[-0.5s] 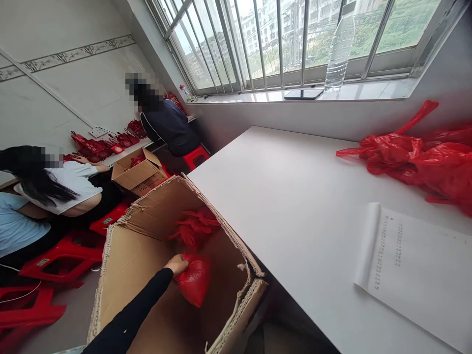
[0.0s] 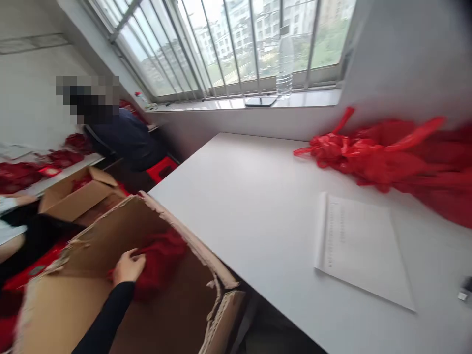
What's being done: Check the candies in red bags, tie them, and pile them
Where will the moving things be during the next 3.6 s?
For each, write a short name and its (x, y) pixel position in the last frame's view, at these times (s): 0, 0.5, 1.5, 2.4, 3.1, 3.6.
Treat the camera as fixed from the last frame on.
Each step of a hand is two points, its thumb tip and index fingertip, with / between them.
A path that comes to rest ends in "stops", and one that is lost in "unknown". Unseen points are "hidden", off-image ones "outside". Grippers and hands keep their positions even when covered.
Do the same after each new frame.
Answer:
red plastic candy bag: (378, 164) (378, 164) (350, 260) (354, 273) (360, 274) (371, 271)

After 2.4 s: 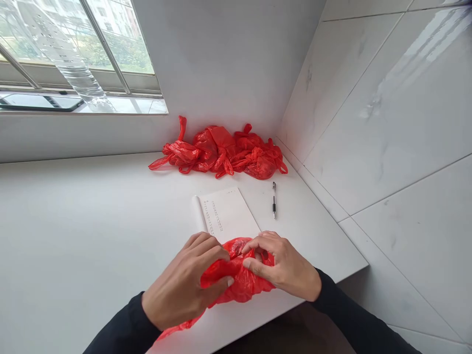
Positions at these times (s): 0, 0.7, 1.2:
red plastic candy bag: (237, 271) (240, 269) (245, 259)
left hand: (229, 274)/(228, 272) (226, 259)/(229, 250) (218, 257)/(221, 237)
right hand: (242, 266)/(242, 260) (246, 263)/(244, 258) (282, 229)/(284, 235)

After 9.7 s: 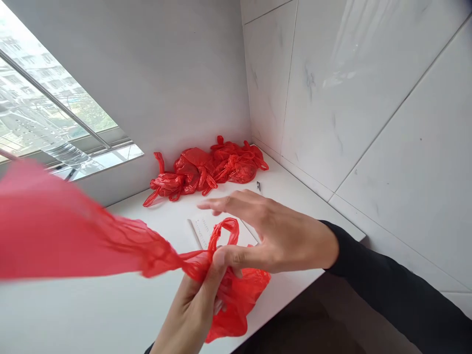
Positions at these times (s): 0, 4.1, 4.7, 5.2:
left hand: (226, 257)/(225, 283) (12, 336)/(32, 343) (203, 208)/(206, 217) (183, 224)/(181, 228)
right hand: (211, 265)/(200, 235) outside outside unknown

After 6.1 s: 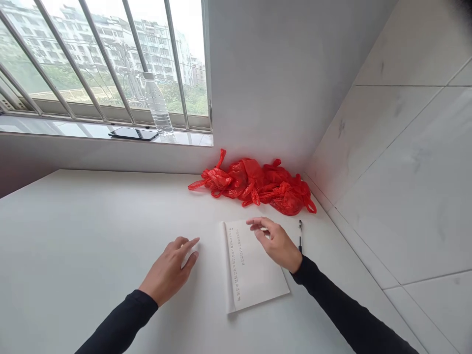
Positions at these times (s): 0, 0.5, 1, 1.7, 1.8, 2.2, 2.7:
red plastic candy bag: (218, 181) (214, 182) (222, 247) (261, 287) (263, 290) (263, 296) (264, 297)
left hand: (194, 253)/(199, 241) (190, 261)/(200, 250) (199, 248)/(206, 237) (234, 280)/(238, 282) (236, 282)/(241, 285) (239, 296)/(247, 298) (239, 300)/(251, 294)
right hand: (256, 229)/(246, 225) (214, 194)/(213, 188) (249, 243)/(240, 229) (286, 287)/(292, 300) (295, 290)/(301, 304) (274, 288)/(274, 294) (273, 297)/(276, 290)

